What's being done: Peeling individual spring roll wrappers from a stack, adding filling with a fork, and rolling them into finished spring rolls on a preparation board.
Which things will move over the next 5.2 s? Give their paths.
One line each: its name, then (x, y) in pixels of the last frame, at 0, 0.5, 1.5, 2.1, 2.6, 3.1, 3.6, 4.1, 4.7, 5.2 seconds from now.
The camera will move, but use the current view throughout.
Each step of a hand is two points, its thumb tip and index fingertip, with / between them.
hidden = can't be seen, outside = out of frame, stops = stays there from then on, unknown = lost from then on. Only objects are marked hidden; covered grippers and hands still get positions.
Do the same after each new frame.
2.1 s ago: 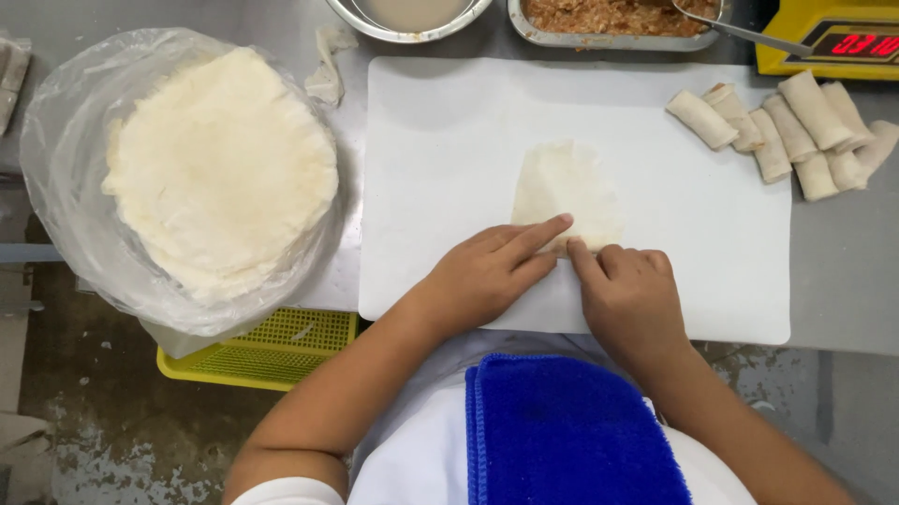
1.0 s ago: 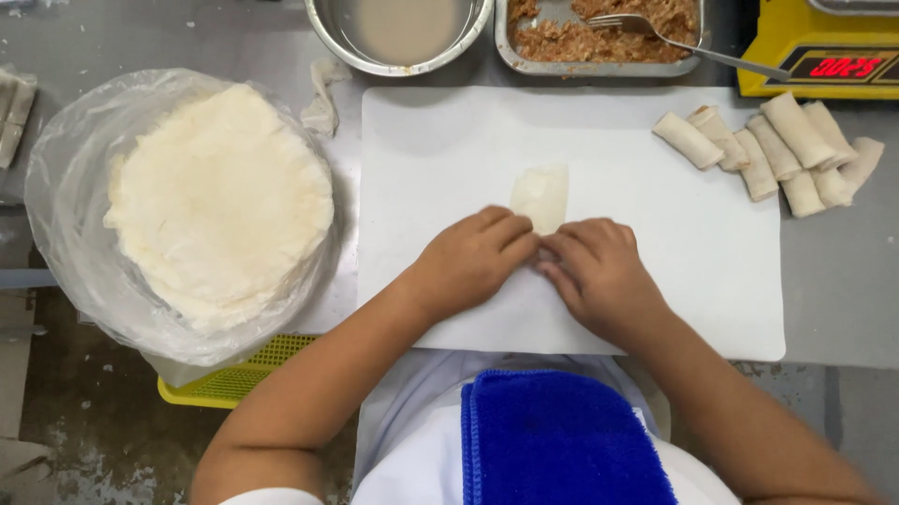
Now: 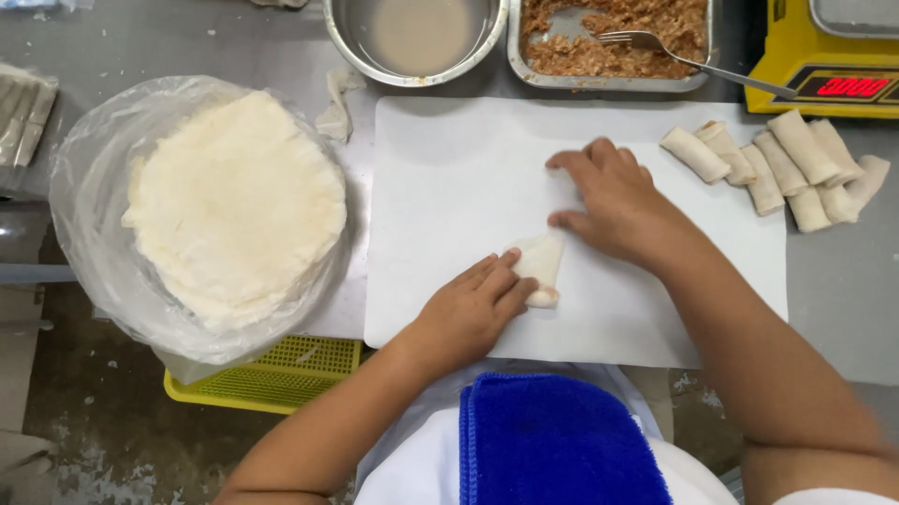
spring roll in a pale wrapper: (538, 274) (526, 281) (524, 296) (527, 290) (527, 278) (530, 274) (530, 265) (538, 243) (534, 238) (575, 265)
left hand: (525, 306)/(529, 281) (521, 305)/(523, 278) (514, 311)/(520, 297) (509, 305)/(521, 292) (509, 282)/(513, 279) (518, 275)/(508, 271) (514, 242)/(514, 236) (526, 211)/(517, 217) (524, 244)/(528, 224) (535, 265)/(547, 248)
right hand: (559, 219)/(555, 163) (498, 57)/(471, 58) (553, 265)/(470, 259) (667, 265)/(568, 237) (528, 297)/(530, 277) (535, 278)/(538, 272) (540, 251)/(543, 254) (554, 204)/(560, 217) (549, 239)/(549, 232) (589, 282)/(581, 257)

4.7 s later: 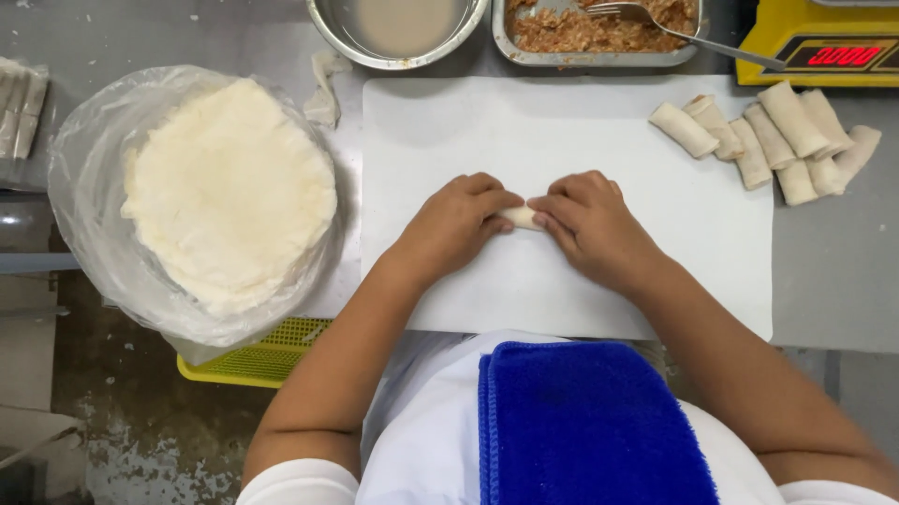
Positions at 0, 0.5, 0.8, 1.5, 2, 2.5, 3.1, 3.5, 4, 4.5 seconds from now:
spring roll in a pale wrapper: (521, 217) (559, 244) (742, 104) stops
spring roll wrapper / spring roll: hidden hidden hidden (210, 193) (611, 178) (614, 201) (606, 209) (601, 201) (581, 244) (590, 241)
thin bunch of round wrappers: hidden hidden hidden (214, 191) (618, 172) (617, 199) (614, 194) (612, 186) (611, 189) (547, 212)
left hand: (512, 224)/(517, 204) (520, 245)/(532, 228) (302, 218)/(274, 191) (271, 249)/(275, 236) (497, 265)/(513, 251) (534, 237)/(537, 221) (559, 253)/(542, 219) (529, 254)/(528, 216) (516, 278)/(538, 226) (523, 217)/(531, 190)
right hand: (537, 218)/(538, 210) (576, 260)/(569, 235) (744, 140)/(750, 114) (476, 251)/(459, 226) (698, 286)/(662, 204) (547, 267)/(564, 235) (573, 259)/(568, 241) (560, 251)/(569, 219) (558, 238)/(570, 204) (616, 182)/(603, 185)

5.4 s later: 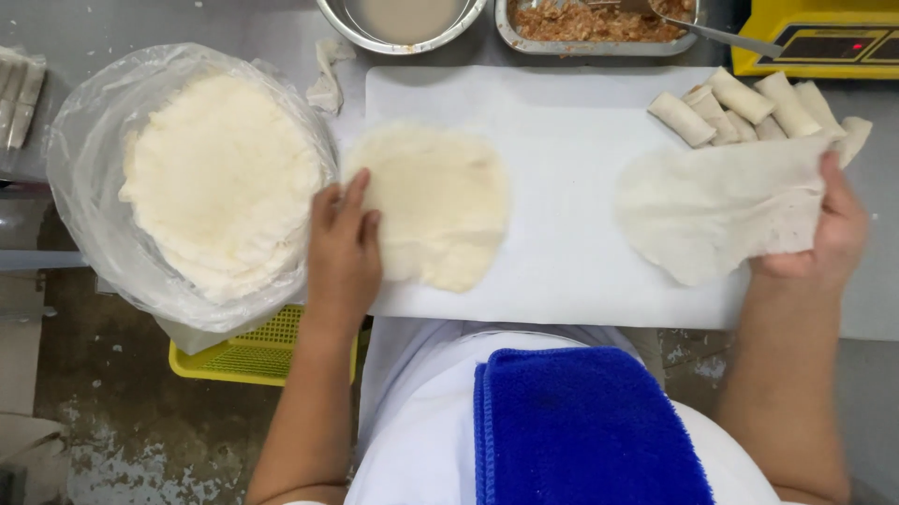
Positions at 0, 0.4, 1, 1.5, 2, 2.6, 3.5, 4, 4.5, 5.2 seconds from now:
spring roll wrapper / spring roll: (723, 208) (629, 218) (540, 222) (546, 219) (546, 219) (546, 219) (546, 219) (546, 219) (547, 212) (559, 200)
thin bunch of round wrappers: (424, 205) (132, 157) (185, 168) stops
metal fork: (685, 25) (685, 25) (685, 25) outside (694, 11) (693, 14) (600, 269) (675, 131) (667, 13) (735, 24)
left hand: (370, 216)/(364, 177) outside/(12, 221) (520, 313)/(499, 314) (613, 262)/(622, 196) (462, 203)/(472, 193) (523, 299)/(510, 301) (509, 274)/(517, 294) (509, 283)/(522, 291) (549, 279)/(536, 267) (546, 236)/(530, 226)
right hand: (825, 150)/(779, 108) (675, 148)/(641, 132) (631, 206)/(619, 202) (704, 28)/(712, 7) (792, 8)/outside (757, 2)/(724, 6) (678, 291)/(641, 268) (743, 160)/(717, 137) (766, 27)/(741, 30) (761, 75)/(748, 67)

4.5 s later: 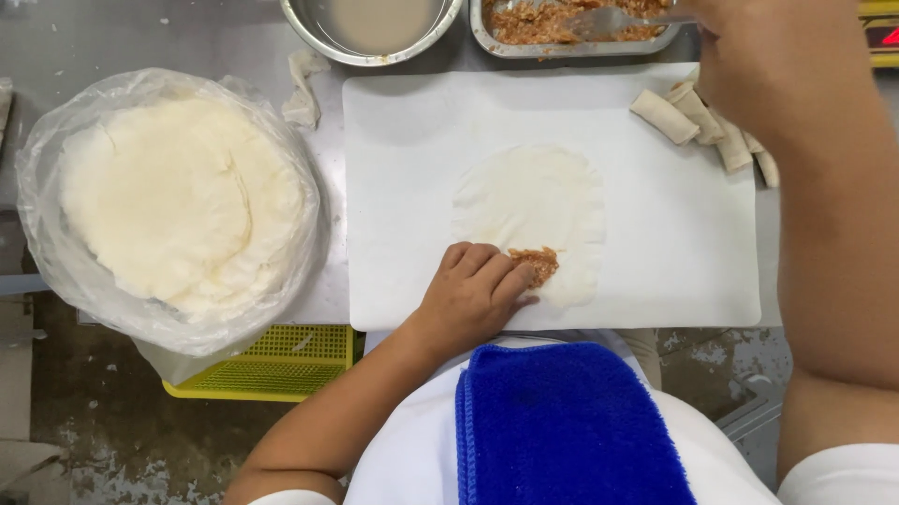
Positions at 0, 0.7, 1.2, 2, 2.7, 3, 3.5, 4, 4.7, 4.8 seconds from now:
spring roll wrapper / spring roll: (531, 222) (543, 206) (533, 205) (537, 199) (532, 190) (549, 192) (534, 190) (532, 188) (527, 215) (525, 221)
metal fork: (639, 21) (702, 28) (653, 3) stops
left hand: (537, 289)/(522, 277) (532, 244)/(515, 234) (534, 272)/(535, 240) (499, 230)/(498, 226) (496, 239)/(501, 227) (516, 238)/(523, 229) (522, 233)/(534, 212) (531, 230)/(526, 219) (521, 251)/(524, 229) (518, 256)/(521, 233)
right hand: (743, 23)/(718, 27) (740, 71)/(727, 64) (542, 277)/(544, 250) (578, 230)/(567, 224) (540, 235)/(521, 214) (577, 253)/(565, 224) (555, 255)/(543, 239) (548, 225)/(546, 214) (545, 196)/(543, 180) (546, 189)/(544, 167)

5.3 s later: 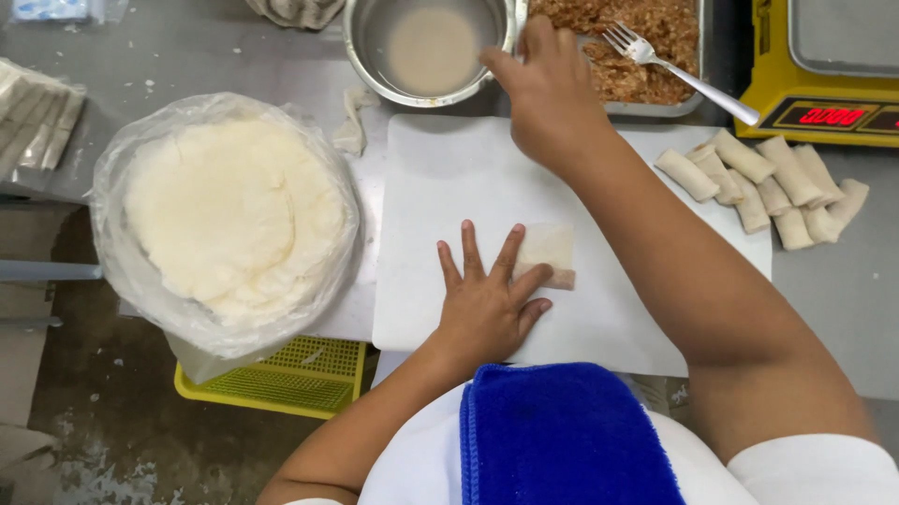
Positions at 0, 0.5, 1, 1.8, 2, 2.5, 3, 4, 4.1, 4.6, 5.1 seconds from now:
spring roll wrapper / spring roll: (546, 258) (545, 260) (548, 271) (550, 256) (551, 256) (552, 246) (553, 232) (590, 290) (662, 216) (737, 157) (737, 157)
left hand: (548, 302)/(543, 274) (550, 305)/(544, 276) (548, 300)/(544, 275) (538, 282)/(539, 263) (538, 271)/(532, 261) (534, 263)/(535, 248) (532, 212)/(529, 213) (532, 300)/(553, 277) (501, 283)/(522, 257) (304, 237)/(297, 238) (299, 230)/(271, 224)
right hand: (542, 99)/(489, 61) (586, 167)/(549, 186) (558, 258)/(498, 232) (581, 285)/(563, 267) (557, 267)/(559, 258) (555, 264)/(558, 246) (567, 219)/(572, 221) (613, 295)/(603, 272) (688, 242)/(689, 222) (631, 267)/(628, 252) (568, 288)/(561, 268)

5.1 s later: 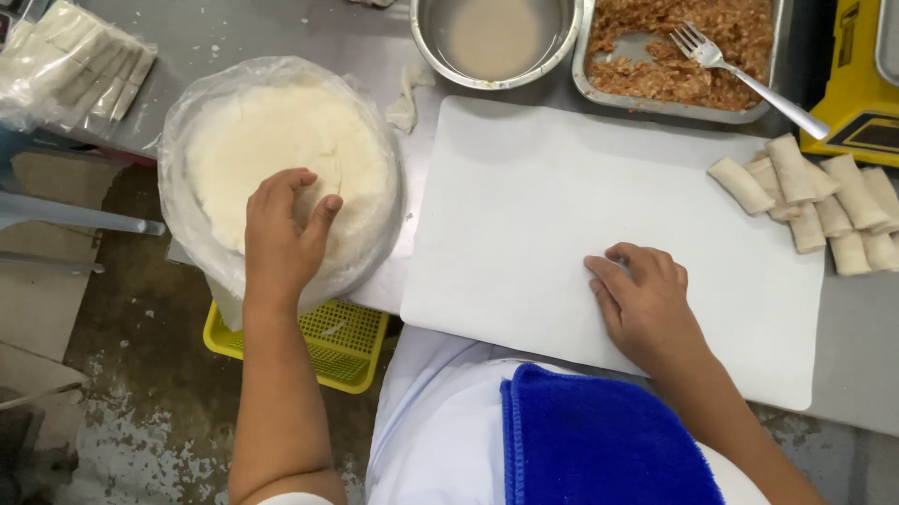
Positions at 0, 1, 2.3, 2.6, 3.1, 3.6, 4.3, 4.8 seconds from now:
thin bunch of round wrappers: (274, 157) (570, 308) (294, 167) stops
single thin round wrapper: hidden (593, 317) (648, 289) (639, 258) (591, 248) (585, 241) stops
metal fork: (747, 80) (747, 80) (747, 80) (747, 80) (747, 80) (760, 81) (715, 149) (625, 308)
left hand: (343, 194)/(316, 185) (599, 253)/(603, 244) (515, 290)/(507, 218) (567, 251)/(590, 226) (522, 293)/(549, 285) (568, 288)/(565, 223) (532, 325)/(551, 319) (541, 301)/(544, 305)
right hand: (598, 285)/(593, 265) (587, 288)/(578, 277) (682, 252)/(650, 252) (685, 183)/(673, 176) (682, 242)/(662, 221) (804, 117)/(799, 112) (770, 179)/(748, 158) (706, 357)/(659, 311)

